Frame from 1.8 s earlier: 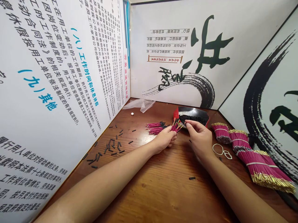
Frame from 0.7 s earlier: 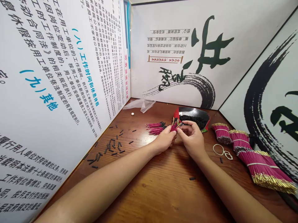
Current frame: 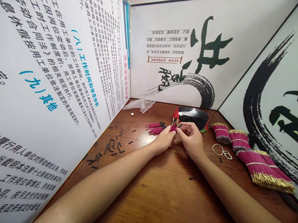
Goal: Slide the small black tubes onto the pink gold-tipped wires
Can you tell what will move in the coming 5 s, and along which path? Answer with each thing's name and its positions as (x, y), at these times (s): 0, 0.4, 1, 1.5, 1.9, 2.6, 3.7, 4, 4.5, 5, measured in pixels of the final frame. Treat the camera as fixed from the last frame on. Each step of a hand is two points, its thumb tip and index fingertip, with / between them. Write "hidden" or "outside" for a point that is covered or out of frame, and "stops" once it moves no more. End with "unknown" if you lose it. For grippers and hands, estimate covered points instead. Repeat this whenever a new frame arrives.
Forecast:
small black tube: hidden hidden hidden hidden hidden hidden (189, 128) (186, 127) (184, 125) (181, 125)
left hand: (176, 131)/(177, 131) (177, 132)/(177, 131) (179, 133)/(178, 132) (178, 133)/(179, 133) (178, 134)/(178, 133) (177, 136)/(175, 131) (178, 137)/(177, 132) (179, 137)/(178, 132) stops
right hand: (176, 128)/(181, 125) (177, 128)/(181, 123) (177, 128)/(180, 123) (178, 128)/(181, 123) (190, 124)/(188, 121) (187, 132)/(185, 128) (191, 126)/(192, 126) (187, 126)/(189, 125) (185, 125)/(188, 124) (182, 125)/(185, 124)

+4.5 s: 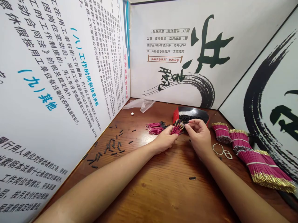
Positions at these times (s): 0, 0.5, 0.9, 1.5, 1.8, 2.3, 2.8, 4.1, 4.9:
bunch of pink gold-tipped wires: (176, 129) (175, 127) (174, 127) (173, 127) (173, 127) (173, 127) (175, 129) (170, 126) (169, 126)
left hand: (180, 136)/(178, 132) (178, 134)/(177, 131) (178, 131)/(176, 131) (178, 131)/(176, 131) (177, 131)/(176, 131) (179, 131)/(178, 131) (181, 134)/(180, 131) (169, 128)/(173, 132) (167, 127)/(172, 129)
right hand: (185, 124)/(188, 123) (182, 125)/(186, 124) (177, 128)/(181, 124) (176, 128)/(182, 125) (176, 128)/(182, 126) (178, 129)/(180, 124) (178, 129)/(178, 130) (182, 127)/(181, 128) (171, 137)/(171, 143)

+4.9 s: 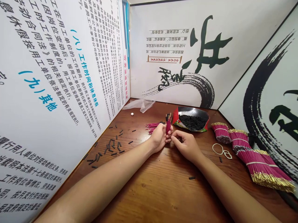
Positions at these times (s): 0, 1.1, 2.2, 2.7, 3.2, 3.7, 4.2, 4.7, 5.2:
left hand: (167, 127)/(171, 129) (168, 126)/(171, 129) (174, 129)/(171, 129) (172, 131)/(172, 130) (174, 132)/(173, 131) (175, 132)/(173, 131) (174, 132)/(172, 130) (175, 134)/(171, 131) (177, 135)/(173, 131)
right hand: (170, 137)/(171, 143) (174, 135)/(168, 127) (183, 129)/(181, 124) (185, 131)/(184, 130) (186, 131)/(183, 129) (186, 132)/(184, 128) (189, 127)/(186, 123) (184, 128)/(180, 127) (183, 127)/(180, 127)

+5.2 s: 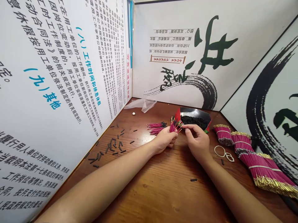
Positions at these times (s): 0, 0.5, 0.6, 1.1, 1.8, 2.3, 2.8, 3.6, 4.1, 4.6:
single pink gold-tipped wire: hidden hidden hidden hidden hidden hidden hidden (180, 138) (181, 139) (179, 130)
left hand: (180, 136)/(176, 132) (180, 136)/(177, 132) (180, 136)/(177, 132) (180, 136)/(177, 132) (179, 135)/(176, 132) (176, 132)/(172, 132) (177, 133)/(173, 132) (178, 134)/(174, 132) (178, 134)/(174, 133) (176, 131)/(171, 129)
right hand: (186, 129)/(182, 128) (185, 128)/(185, 128) (186, 128)/(186, 127) (184, 131)/(180, 126) (183, 131)/(180, 130) (178, 138)/(176, 141) (178, 137)/(178, 139) (183, 141)/(182, 141) (187, 143)/(185, 143) (182, 138)/(182, 135)

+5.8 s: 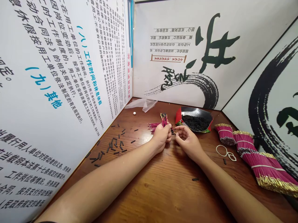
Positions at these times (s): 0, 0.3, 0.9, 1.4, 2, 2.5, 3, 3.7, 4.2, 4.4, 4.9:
bunch of pink gold-tipped wires: (165, 122) (165, 122) (170, 124) (172, 125) (167, 123) (172, 125) (176, 126) (174, 125) stops
left hand: (174, 124)/(168, 126) (174, 124)/(167, 126) (179, 127)/(174, 128) (178, 129)/(174, 129) (171, 128)/(170, 127) (176, 130)/(175, 129) (180, 131)/(180, 131) (178, 130)/(178, 130) stops
right hand: (174, 136)/(175, 130) (174, 135)/(175, 130) (175, 133)/(176, 129) (174, 133)/(176, 131) (184, 130)/(183, 130) (183, 132)/(180, 132) (183, 131)/(180, 131) (184, 128)/(186, 127) (181, 128)/(184, 127) stops

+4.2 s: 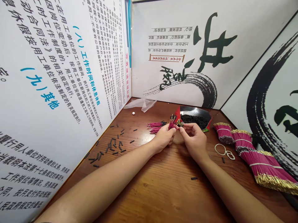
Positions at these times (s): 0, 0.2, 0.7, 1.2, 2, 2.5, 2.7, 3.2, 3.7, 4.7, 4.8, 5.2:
bunch of pink gold-tipped wires: (172, 125) (172, 124) (172, 125) (173, 125) (174, 126) (176, 128) (174, 126) (173, 126) (174, 125) (169, 123) (167, 122) (172, 123)
left hand: (178, 128)/(177, 129) (178, 129)/(177, 129) (177, 128)/(176, 128) (173, 130)/(176, 130) (175, 129)/(173, 134) (177, 132)/(175, 133) (175, 130)/(175, 132) (173, 135)/(175, 129) (174, 136)/(177, 130) (172, 133)/(171, 129) (171, 132)/(169, 128) (178, 130)/(174, 131)
right hand: (180, 128)/(183, 126) (179, 127)/(182, 126) (178, 128)/(181, 127) (181, 130)/(180, 127) (177, 131)/(177, 122) (179, 130)/(179, 125) (179, 130)/(181, 129) (179, 132)/(183, 133) (175, 133)/(177, 128) (185, 128)/(187, 127) (183, 129)/(186, 127) (180, 129)/(183, 127)

